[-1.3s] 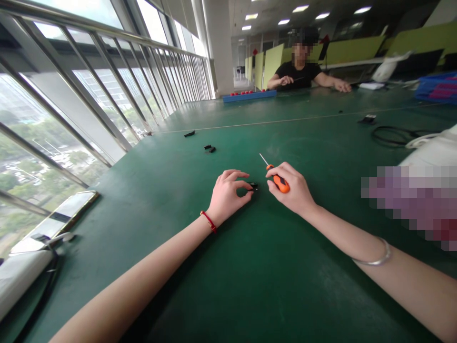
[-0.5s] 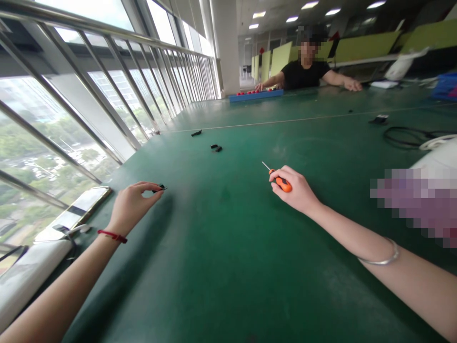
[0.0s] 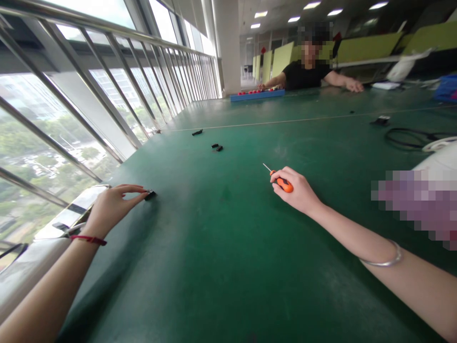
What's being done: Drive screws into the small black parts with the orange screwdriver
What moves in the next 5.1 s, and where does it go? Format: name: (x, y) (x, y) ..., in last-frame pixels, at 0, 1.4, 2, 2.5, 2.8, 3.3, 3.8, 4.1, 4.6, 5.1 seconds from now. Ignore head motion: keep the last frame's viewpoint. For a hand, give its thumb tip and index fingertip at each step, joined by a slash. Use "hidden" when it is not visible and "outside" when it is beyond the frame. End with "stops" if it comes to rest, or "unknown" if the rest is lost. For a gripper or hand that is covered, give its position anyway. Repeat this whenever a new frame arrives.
orange and black screwdriver: (281, 181) (280, 182) (281, 182) (281, 182) (290, 182) (295, 191) (294, 191) (292, 187) (292, 180) (295, 189)
small black plastic part: (150, 195) (150, 194) (150, 195) (151, 192) (235, 178) (254, 180) stops
left hand: (149, 194)/(146, 194) (150, 195)/(145, 196) (150, 196)/(146, 196) (156, 193)/(151, 192) (234, 180)/(235, 179) (255, 182)/(258, 181) stops
right hand: (275, 186)/(273, 185) (274, 188)/(273, 188) (274, 188)/(272, 188) (274, 184)/(273, 186) (282, 180)/(285, 179) (286, 188)/(291, 192) (286, 188)/(290, 193) (283, 184)/(291, 185) (283, 184)/(294, 172) (280, 184)/(285, 180)

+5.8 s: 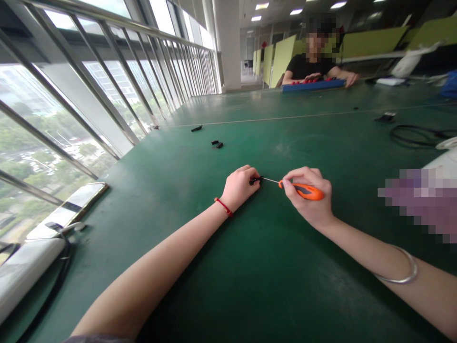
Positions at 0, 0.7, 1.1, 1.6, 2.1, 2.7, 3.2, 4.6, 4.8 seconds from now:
orange and black screwdriver: (298, 190) (296, 185) (294, 179) (297, 188) (297, 186) (294, 180) (296, 189) (290, 185) (293, 192)
right hand: (284, 183)/(288, 180) (284, 184)/(290, 176) (284, 184)/(292, 173) (284, 184)/(289, 178) (284, 186)/(292, 172) (285, 185)/(293, 171) (283, 185)/(288, 179) (279, 190)/(288, 176) (280, 188)/(285, 181)

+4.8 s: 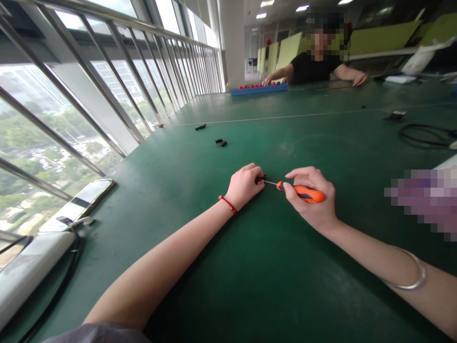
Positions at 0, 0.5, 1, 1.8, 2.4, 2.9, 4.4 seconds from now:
right hand: (284, 187)/(290, 180) (284, 189)/(292, 175) (284, 189)/(291, 174) (283, 189)/(286, 180) (282, 189)/(286, 180) (288, 189)/(285, 188) (293, 179)/(293, 185)

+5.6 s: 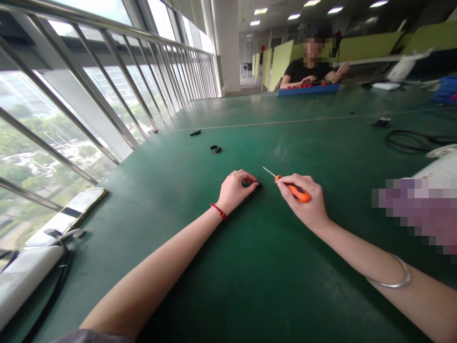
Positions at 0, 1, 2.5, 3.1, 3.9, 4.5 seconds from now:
orange and black screwdriver: (291, 188) (277, 190) (283, 188) stops
small black plastic part: (255, 184) (262, 194) (125, 202) (124, 202) (124, 201) (124, 198)
left hand: (256, 183)/(256, 184) (265, 196)/(264, 194) (126, 205)/(122, 208) (119, 203)/(115, 204) (120, 204)/(115, 204) (126, 200)/(121, 200)
right hand: (280, 185)/(278, 188) (270, 195)/(267, 192) (275, 191)/(271, 190) stops

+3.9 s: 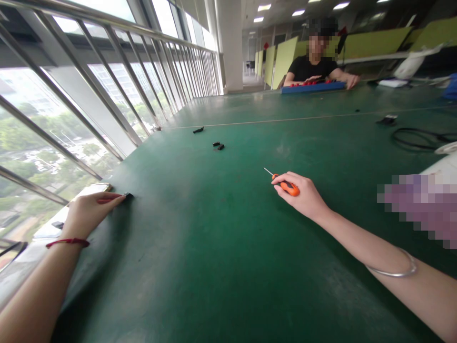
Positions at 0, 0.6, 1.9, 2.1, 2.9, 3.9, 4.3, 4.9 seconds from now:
orange and black screwdriver: (285, 184) (285, 184) (297, 187) (297, 186) (295, 164) (279, 147) stops
small black plastic part: (128, 196) (128, 192) (256, 179) stops
left hand: (124, 198)/(119, 199) (130, 195)/(125, 194) (258, 181)/(259, 181) (258, 181)/(259, 181) (259, 182)/(260, 181) stops
right hand: (277, 188)/(274, 187) (277, 188)/(273, 187) (287, 184)/(292, 186) (286, 183)/(292, 185) (285, 165)/(302, 153) (271, 140)/(274, 141) stops

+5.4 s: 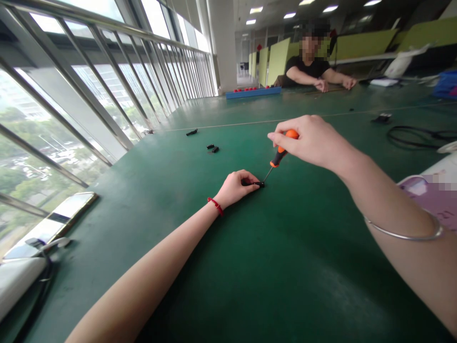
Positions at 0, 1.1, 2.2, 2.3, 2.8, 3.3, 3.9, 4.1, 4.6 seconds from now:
orange and black screwdriver: (281, 152) (280, 153) (277, 153) (275, 151) (271, 153) stops
right hand: (271, 141)/(277, 144) (270, 143)/(275, 146) (269, 145)/(272, 144) (269, 148)/(271, 143) (269, 145)/(271, 148) (266, 149)/(267, 151) (267, 147)/(268, 150) (267, 147)/(268, 150) (260, 147)/(261, 142)

